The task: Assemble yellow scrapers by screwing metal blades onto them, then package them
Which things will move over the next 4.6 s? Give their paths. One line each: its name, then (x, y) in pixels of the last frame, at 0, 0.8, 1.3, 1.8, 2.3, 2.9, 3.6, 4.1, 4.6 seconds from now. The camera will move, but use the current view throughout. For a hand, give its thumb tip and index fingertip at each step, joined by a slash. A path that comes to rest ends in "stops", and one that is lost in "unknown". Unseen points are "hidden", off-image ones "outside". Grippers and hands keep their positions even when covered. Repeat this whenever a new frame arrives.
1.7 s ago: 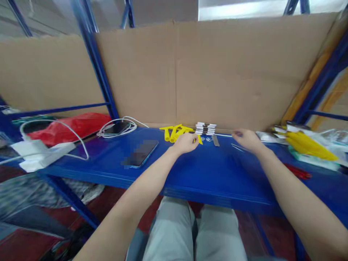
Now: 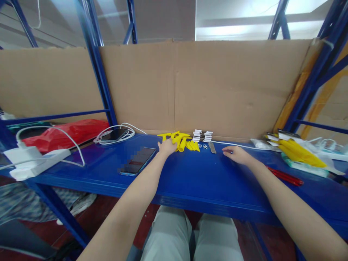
yellow scraper handle: (177, 137) (178, 135) (189, 130) (211, 147) (192, 158) stops
left hand: (175, 143)/(175, 142) (176, 135)/(173, 134) (187, 134)/(184, 130) (209, 155)/(210, 145) (199, 158)/(199, 143) (195, 161)/(199, 154) stops
right hand: (224, 152)/(220, 151) (224, 152)/(220, 151) (220, 143)/(217, 144) (225, 140)/(219, 142) (207, 149)/(205, 151) (218, 145)/(217, 147) (211, 148)/(214, 147) (211, 149)/(213, 149) (212, 150)/(214, 151)

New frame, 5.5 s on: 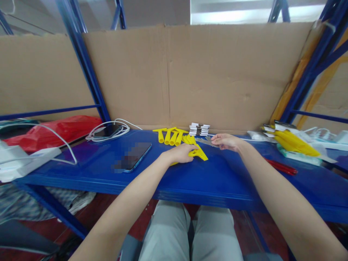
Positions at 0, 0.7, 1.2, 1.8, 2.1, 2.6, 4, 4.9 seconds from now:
metal scraper blade: (208, 143) (204, 148) (204, 147) (204, 148) (206, 149) (206, 149) (204, 150) (212, 139)
right hand: (211, 144)/(212, 141) (207, 150)/(204, 146) (205, 149)/(203, 147) (202, 148)/(202, 147) (202, 147)/(204, 147) (201, 146)/(205, 146) (199, 147)/(203, 148) (211, 139)/(210, 138)

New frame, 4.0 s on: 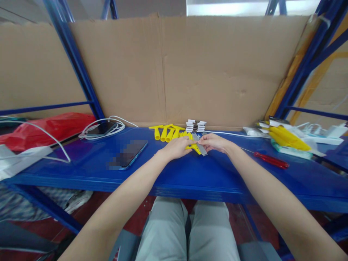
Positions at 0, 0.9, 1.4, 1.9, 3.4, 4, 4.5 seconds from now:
metal scraper blade: (200, 146) (209, 136) (209, 137) (208, 138) (202, 144) (202, 150) (195, 153)
left hand: (191, 149)/(197, 142) (191, 152)/(196, 146) (192, 152)/(196, 145) (193, 152)/(198, 145) (193, 149)/(200, 144) (194, 154)/(201, 148) (188, 155)/(195, 153)
right hand: (195, 143)/(199, 144) (208, 136)/(207, 134) (209, 136)/(207, 134) (204, 132)/(210, 134) (199, 150)/(202, 150) (200, 149)/(202, 149) (204, 142)/(200, 142)

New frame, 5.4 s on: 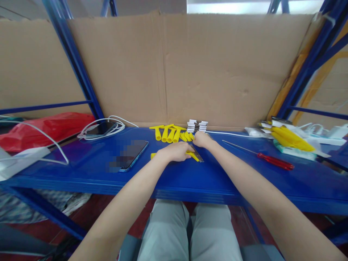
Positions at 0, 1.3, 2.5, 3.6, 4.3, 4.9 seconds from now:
yellow clamp plate: (192, 136) (206, 133) (202, 144) (194, 149) stops
left hand: (190, 156)/(195, 153) (186, 154)/(196, 151) (185, 153)/(193, 147) (185, 154)/(190, 148) stops
right hand: (194, 141)/(193, 138) (212, 125)/(212, 128) (199, 142)/(200, 141) (193, 144)/(190, 145) (190, 146)/(191, 144) (199, 150)/(199, 156)

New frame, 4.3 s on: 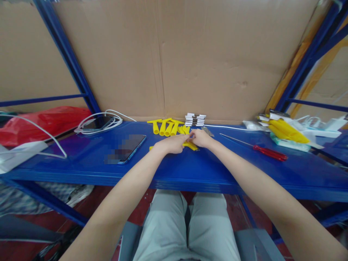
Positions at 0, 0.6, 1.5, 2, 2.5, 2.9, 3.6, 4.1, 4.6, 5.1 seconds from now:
yellow scraper handle: (183, 146) (183, 146) (187, 145) (188, 147) (188, 147) (187, 147) (187, 147) (192, 146) stops
metal scraper blade: (196, 148) (196, 147) (201, 145) (201, 148) (201, 148) (201, 149) (201, 149) (207, 148) stops
yellow clamp plate: (192, 144) (191, 144) (197, 144) (198, 147) (198, 147) (198, 147) (198, 148) (203, 147) stops
small screw: hidden hidden hidden hidden hidden (196, 133) (195, 135) (201, 136) (203, 138) (203, 139)
left hand: (183, 147)/(189, 141) (182, 147)/(189, 143) (189, 147)/(196, 144) (189, 148)/(195, 146) (189, 148)/(195, 146) (188, 149)/(195, 147) (189, 150)/(196, 148) (193, 148)/(201, 145) stops
right hand: (188, 140)/(189, 137) (197, 143)/(196, 149) (206, 133)/(200, 133) (199, 134)/(192, 132) (199, 133)/(193, 133) (196, 135)/(194, 134) (195, 136)/(194, 138) (200, 138)/(202, 138) (202, 140)/(204, 139) (202, 142)/(204, 141)

